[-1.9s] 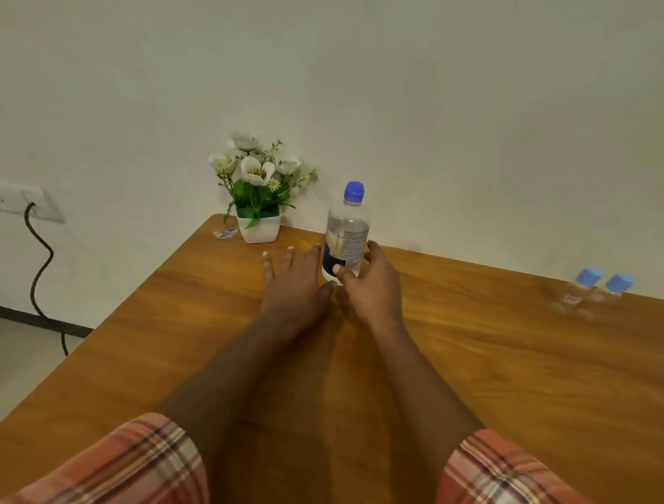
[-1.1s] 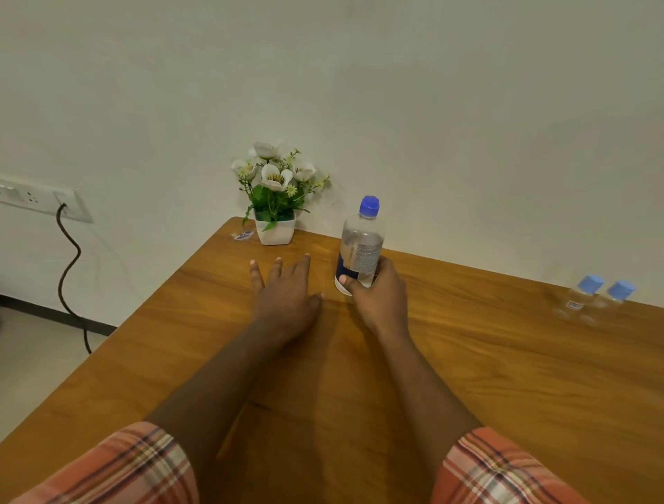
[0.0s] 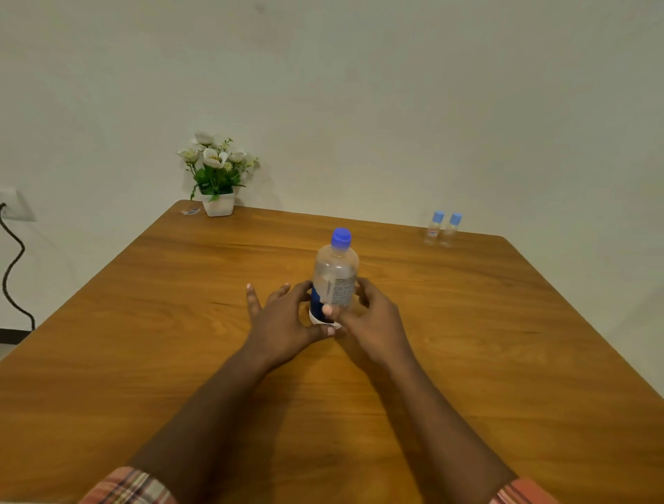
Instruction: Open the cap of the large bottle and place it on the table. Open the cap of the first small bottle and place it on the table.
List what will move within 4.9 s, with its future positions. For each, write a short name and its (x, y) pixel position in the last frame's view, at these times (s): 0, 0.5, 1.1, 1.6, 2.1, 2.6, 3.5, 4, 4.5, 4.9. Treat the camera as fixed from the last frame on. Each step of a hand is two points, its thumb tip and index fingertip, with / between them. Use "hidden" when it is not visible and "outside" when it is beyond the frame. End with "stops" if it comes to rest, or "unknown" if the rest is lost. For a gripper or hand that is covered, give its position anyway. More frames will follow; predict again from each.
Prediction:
large clear bottle with dark label: (334, 281) (334, 282) (334, 282) (333, 283) (334, 282) (333, 282) (323, 267) stops
dark blue cap: (341, 238) (339, 231) (339, 234) (340, 238) (338, 233) (355, 236) (347, 296) stops
left hand: (339, 321)/(315, 275) (343, 308)/(318, 278) (342, 308)/(319, 276) (342, 307)/(319, 278) (343, 308)/(319, 276) (342, 308)/(320, 278) (323, 290)/(303, 266) (314, 298)/(289, 269) (394, 308)/(385, 282) (408, 273)/(395, 254)
right hand: (323, 303)/(348, 275) (318, 238)/(339, 226) (328, 242)/(328, 215) (344, 244)/(326, 227) (329, 240)/(333, 229) (354, 246)/(342, 224) (342, 303)/(351, 283) (347, 312)/(367, 278) (404, 305)/(417, 287) (434, 267)/(448, 260)

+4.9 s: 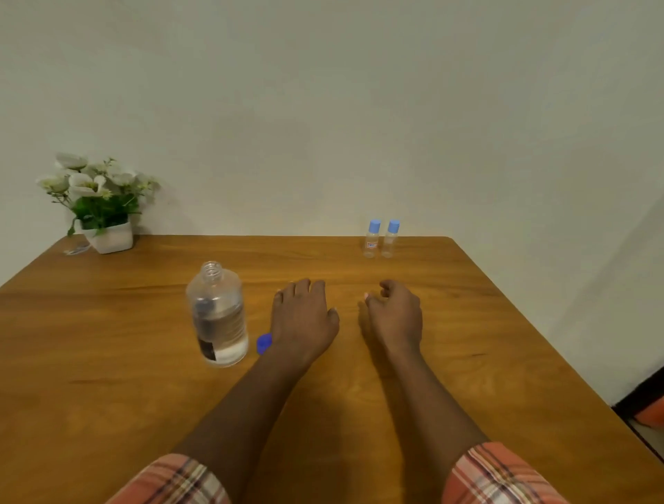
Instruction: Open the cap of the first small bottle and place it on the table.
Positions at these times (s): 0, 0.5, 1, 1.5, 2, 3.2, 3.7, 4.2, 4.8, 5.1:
small clear bottle: (370, 245) (370, 245) (365, 251) (349, 324) (275, 409) (240, 424) stops
light blue cap: (373, 227) (373, 227) (368, 232) (351, 300) (276, 378) (278, 413) (279, 414) (279, 409) (278, 407) (279, 413)
left hand: (335, 304)/(322, 280) (340, 272)/(321, 260) (346, 272)/(329, 257) (327, 346)/(319, 312) (244, 416)/(246, 375) (230, 425)/(232, 386) (227, 423)/(238, 400) (221, 426)/(234, 395) (217, 426)/(230, 394) (220, 432)/(232, 398)
right hand: (368, 290)/(384, 278) (359, 249)/(372, 254) (359, 251)/(363, 259) (336, 327)/(346, 333) (255, 417)/(280, 412) (280, 403)/(272, 415) (284, 389)/(283, 395) (292, 387)/(288, 409) (282, 410)/(276, 392) (278, 396)/(270, 408)

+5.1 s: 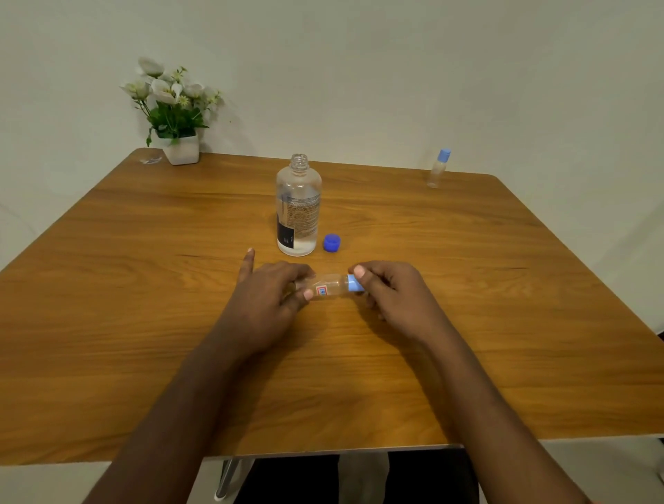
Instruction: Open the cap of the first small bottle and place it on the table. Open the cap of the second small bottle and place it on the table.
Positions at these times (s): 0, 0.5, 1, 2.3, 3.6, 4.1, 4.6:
small clear bottle: (322, 287) (314, 281) (248, 265) stops
light blue cap: (355, 283) (350, 271) (281, 280) stops
small clear bottle: (437, 176) (437, 176) (437, 176) (437, 176) (435, 176) (426, 221) (384, 277)
light blue cap: (444, 156) (444, 156) (444, 156) (444, 156) (442, 155) (436, 197) (401, 248)
left hand: (311, 288)/(314, 271) (315, 292)/(315, 260) (266, 279)/(252, 259) (395, 255)/(390, 231) (406, 195)/(391, 185) (407, 234)/(395, 218) (368, 297)/(368, 253)
right hand: (356, 268)/(347, 278) (347, 283)/(340, 253) (276, 293)/(280, 255) (422, 257)/(435, 240) (428, 178)/(436, 178) (417, 227)/(424, 220) (375, 284)/(380, 274)

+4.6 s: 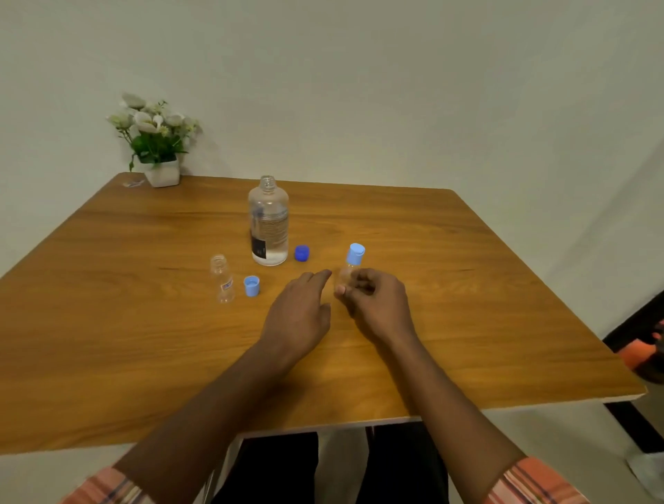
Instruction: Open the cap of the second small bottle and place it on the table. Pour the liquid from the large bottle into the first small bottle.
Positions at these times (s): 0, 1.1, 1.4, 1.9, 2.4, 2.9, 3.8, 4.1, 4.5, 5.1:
small clear bottle: (345, 281) (298, 298) (300, 294) (298, 295) (304, 298) (296, 289) (270, 297) stops
light blue cap: (356, 254) (319, 286) (319, 283) (320, 286) (331, 292) (326, 288) (291, 298) stops
left hand: (331, 299)/(331, 260) (294, 303)/(292, 282) (295, 301)/(293, 281) (292, 301)/(291, 278) (294, 302)/(302, 279) (295, 298)/(295, 276) (275, 309)/(261, 273) (263, 323)/(256, 278) (258, 327)/(250, 284) (259, 323)/(251, 282)
right hand: (338, 287)/(344, 279) (320, 290)/(314, 279) (324, 271)/(323, 266) (325, 272)/(325, 279) (334, 304)/(321, 277) (326, 302)/(315, 274) (289, 310)/(289, 278) (291, 319)/(294, 274) (299, 268)/(304, 236) (248, 233)/(276, 198)

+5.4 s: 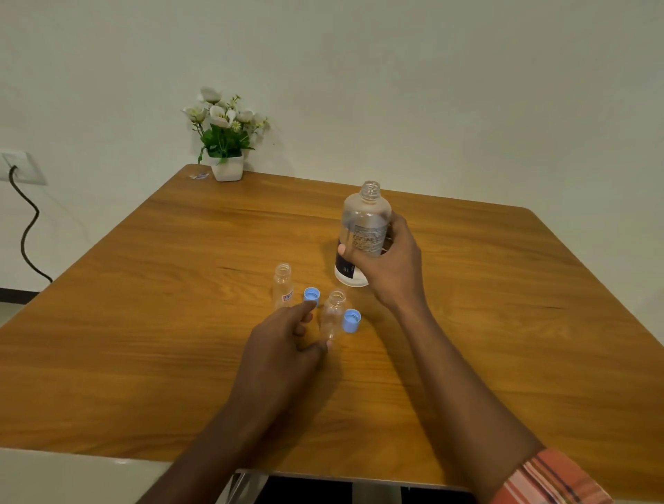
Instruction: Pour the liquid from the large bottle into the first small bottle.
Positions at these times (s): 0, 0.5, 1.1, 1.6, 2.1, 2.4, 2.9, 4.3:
large clear bottle with dark label: (362, 236) (435, 272) (458, 289) (463, 301) (466, 305) (467, 304) (470, 302) (474, 296)
small clear bottle: (332, 316) (336, 313) (386, 283) (395, 296) (396, 304) stops
left hand: (330, 342)/(318, 292) (349, 323)/(340, 314) (390, 301)/(383, 274) (397, 312)/(395, 282) (398, 319)/(396, 288) stops
right hand: (340, 247)/(372, 209) (409, 288)/(440, 238) (437, 322)/(464, 250) (453, 337)/(466, 261) (462, 341)/(464, 264) (468, 340)/(463, 264) (476, 341)/(465, 262) (484, 334)/(463, 257)

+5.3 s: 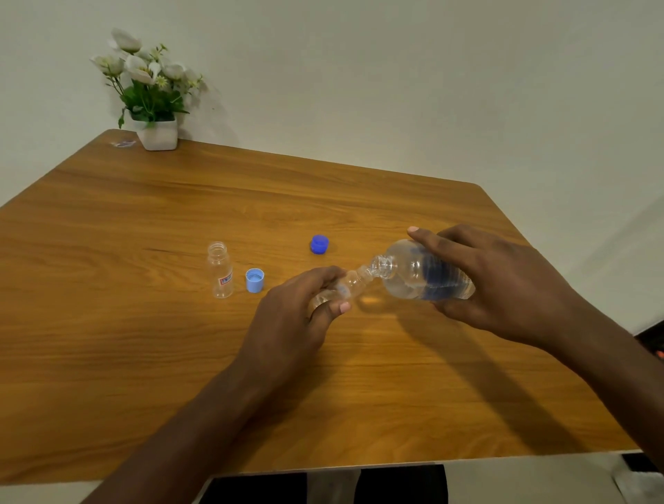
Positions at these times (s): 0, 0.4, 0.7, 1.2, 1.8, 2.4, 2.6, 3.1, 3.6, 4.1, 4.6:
large clear bottle with dark label: (425, 271) (426, 271) (426, 271) (427, 271) (427, 271) (427, 272) (428, 271) (427, 272) (421, 275) (409, 272) (403, 250)
small clear bottle: (347, 287) (346, 287) (346, 286) (346, 287) (347, 287) (347, 288) (347, 288) (346, 288) (346, 287) (341, 280) (305, 272)
left hand: (348, 301)/(347, 269) (348, 300)/(347, 268) (349, 299)/(346, 269) (349, 302)/(348, 269) (349, 302)/(347, 271) (351, 301)/(349, 269) (349, 303)/(348, 270) (350, 303)/(350, 271) (351, 301)/(351, 271) (347, 294)/(345, 265) (312, 284)/(308, 261)
right hand: (434, 309)/(412, 228) (435, 309)/(412, 228) (436, 309)/(413, 228) (437, 309)/(413, 230) (437, 310)/(414, 230) (439, 311)/(414, 230) (440, 311)/(414, 229) (438, 310)/(413, 230) (427, 315)/(409, 233) (405, 316)/(402, 227) (383, 275)/(407, 209)

